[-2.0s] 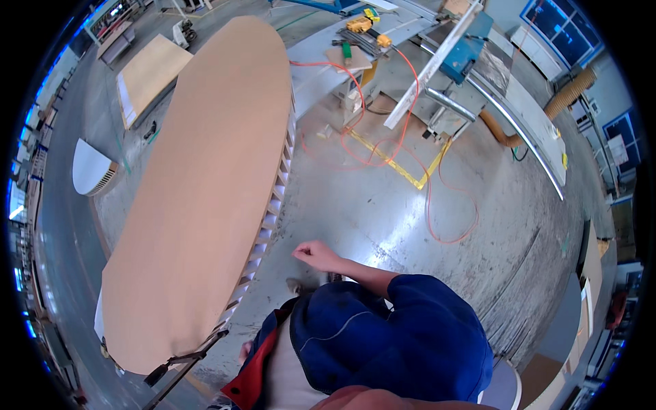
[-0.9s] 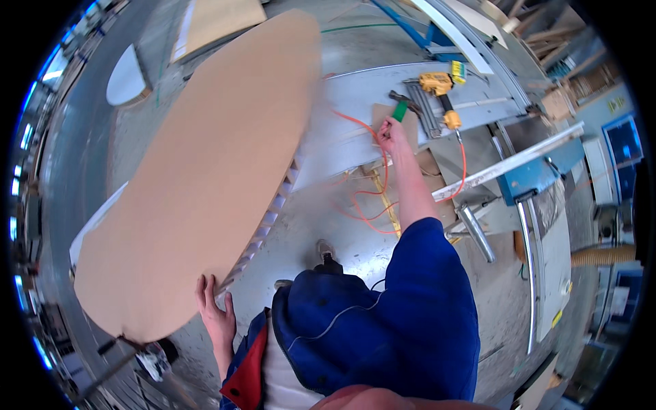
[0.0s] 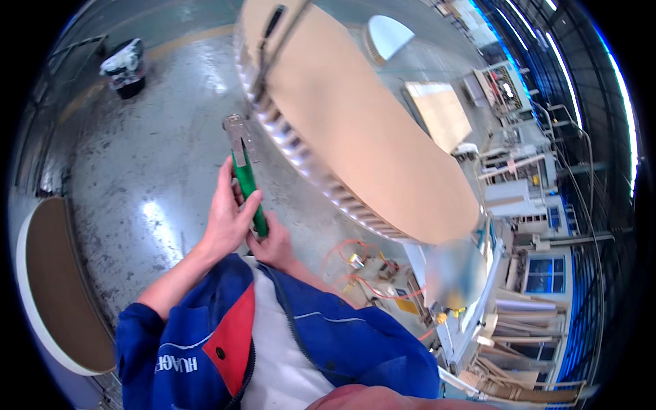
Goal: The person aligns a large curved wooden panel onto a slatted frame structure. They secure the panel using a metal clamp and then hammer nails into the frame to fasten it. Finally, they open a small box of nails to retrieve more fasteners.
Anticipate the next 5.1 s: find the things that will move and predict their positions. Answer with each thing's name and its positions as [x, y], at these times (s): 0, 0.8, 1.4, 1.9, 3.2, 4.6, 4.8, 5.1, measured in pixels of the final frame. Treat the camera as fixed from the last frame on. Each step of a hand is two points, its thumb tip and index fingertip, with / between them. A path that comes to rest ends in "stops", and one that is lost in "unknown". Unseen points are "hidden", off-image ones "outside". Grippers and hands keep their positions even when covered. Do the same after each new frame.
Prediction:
claw hammer with green handle: [245, 176] [197, 85] [238, 65] [235, 63] [241, 65] [271, 20] stops
left hand: [258, 195]/[241, 162] [204, 69]/[207, 74] [241, 51]/[244, 57] [237, 52]/[240, 56] [243, 52]/[245, 56] [238, 31]/[238, 24] [243, 51]/[246, 46] [253, 44]/[261, 46]
right hand: [250, 232]/[256, 220] [302, 52]/[306, 57] [308, 51]/[311, 57] [308, 50]/[310, 55] [307, 48]/[310, 55] [312, 50]/[313, 56] stops

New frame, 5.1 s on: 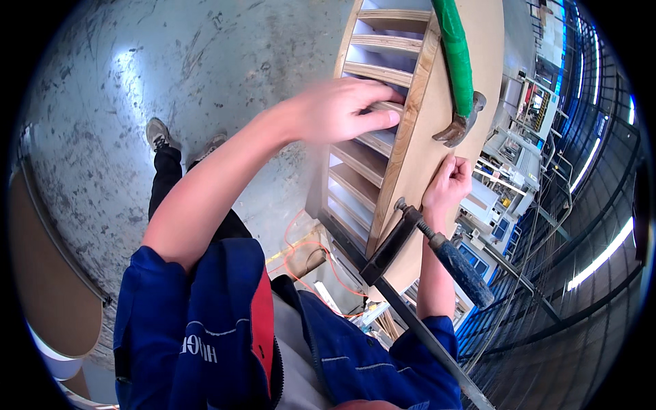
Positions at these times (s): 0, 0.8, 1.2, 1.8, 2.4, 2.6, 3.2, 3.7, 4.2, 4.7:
claw hammer with green handle: [457, 61] [457, 61] [457, 61] [457, 61] [457, 61] [457, 61] [457, 61] [457, 61] [343, 38] [340, 132]
left hand: [393, 118]/[395, 100] [400, 123]/[401, 106] [396, 124]/[401, 105] [393, 75]/[394, 62] [407, 85]/[408, 81] [410, 82]/[412, 79] [399, 86]/[402, 78] [434, 69]/[422, 56] [365, 60]/[349, 41] [350, 141]/[341, 127]
right hand: [451, 155]/[445, 166] [451, 158]/[445, 170] [451, 158]/[446, 171] [450, 157]/[445, 169] [450, 157]/[444, 169] [451, 157]/[445, 169] [448, 157]/[442, 168] [449, 153]/[443, 165] [441, 149]/[442, 149] [397, 165]/[431, 112]

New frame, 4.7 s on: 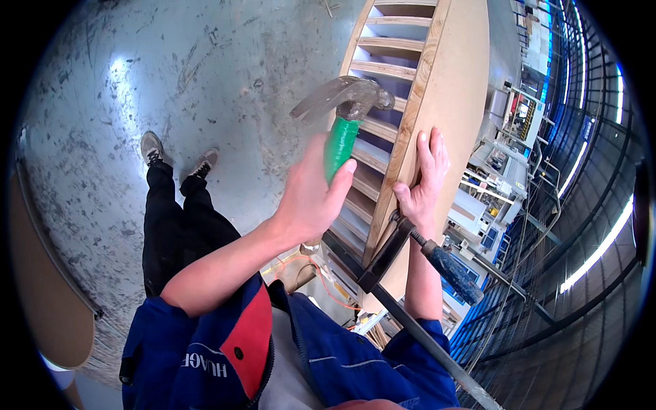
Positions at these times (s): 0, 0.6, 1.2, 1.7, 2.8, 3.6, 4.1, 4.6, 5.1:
claw hammer with green handle: [336, 154] [331, 146] [461, 77] [448, 74] stops
left hand: [346, 162]/[338, 149] [344, 159]/[334, 140] [454, 98]/[458, 97] [394, 104]/[394, 87] [402, 112]/[403, 103] [401, 102]/[400, 102] [352, 186]/[358, 167] [370, 194]/[371, 179] [389, 173]/[387, 156]
right hand: [389, 183]/[420, 133] [389, 181]/[422, 133] [439, 174]/[468, 163] [436, 168]/[463, 160] [431, 164]/[441, 154] [427, 162]/[438, 151] [432, 160]/[440, 150] [430, 158]/[441, 146] [426, 158]/[438, 147]

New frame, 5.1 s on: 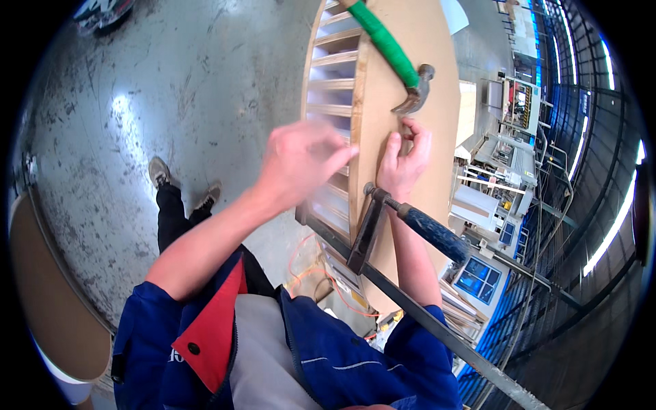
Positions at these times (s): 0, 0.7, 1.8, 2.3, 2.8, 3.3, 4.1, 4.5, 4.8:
claw hammer with green handle: [390, 49] [275, 177] [314, 209] [316, 214] [309, 213] [303, 198] [310, 185] [298, 176] [253, 158]
left hand: [353, 147]/[350, 132] [294, 175]/[283, 152] [325, 204]/[318, 183] [329, 207]/[321, 187] [324, 211]/[317, 192] [316, 193]/[307, 175] [322, 180]/[315, 163] [308, 170]/[301, 153] [262, 145]/[254, 137]
right hand: [396, 135]/[405, 121] [378, 173]/[390, 140] [383, 170]/[393, 140] [385, 171]/[394, 141] [386, 170]/[396, 141] [383, 172]/[395, 142] [379, 175]/[394, 144] [382, 174]/[395, 150] [398, 177]/[409, 157]

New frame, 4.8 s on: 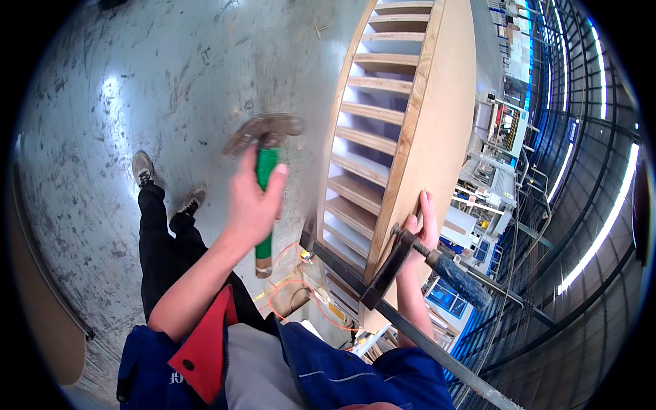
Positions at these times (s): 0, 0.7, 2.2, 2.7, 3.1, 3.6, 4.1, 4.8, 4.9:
claw hammer with green handle: [265, 179] [139, 203] [124, 214] [149, 176] [125, 186] [141, 224] [175, 282] [373, 304] [377, 298]
left hand: [278, 166]/[267, 153] [142, 187]/[139, 189] [126, 218]/[123, 212] [147, 184]/[143, 174] [128, 191]/[124, 183] [120, 247]/[118, 233] [174, 299]/[184, 272] [363, 312]/[382, 308] [367, 304]/[386, 301]
right hand: [414, 213]/[425, 193] [414, 219]/[427, 199] [414, 226]/[427, 211] [407, 218]/[421, 197] [393, 215]/[404, 197] [230, 320]/[233, 312] [220, 304]/[219, 300] [184, 307]/[186, 307] [186, 305]/[185, 304]

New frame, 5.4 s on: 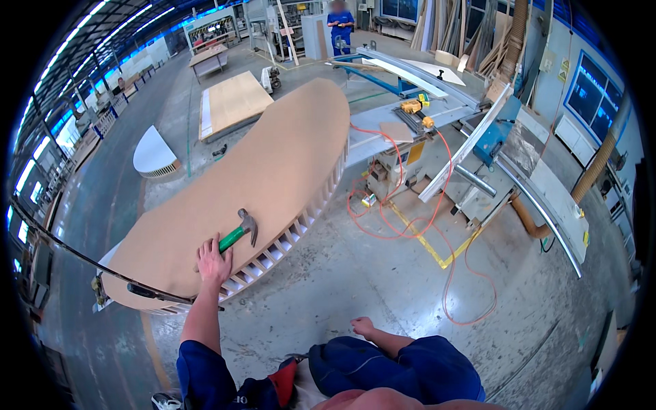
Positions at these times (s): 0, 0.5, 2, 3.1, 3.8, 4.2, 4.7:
left hand: [230, 250]/[217, 235] [227, 248]/[217, 233] [229, 256]/[226, 240] [229, 256]/[226, 244] [227, 249]/[216, 236] [228, 247]/[218, 234] [253, 229]/[242, 205]
right hand: [350, 322]/[350, 324] [288, 266]/[291, 266] [205, 258]/[201, 244] [205, 259]/[204, 244] [208, 261]/[201, 246] [209, 263]/[203, 247] [235, 255]/[238, 238]

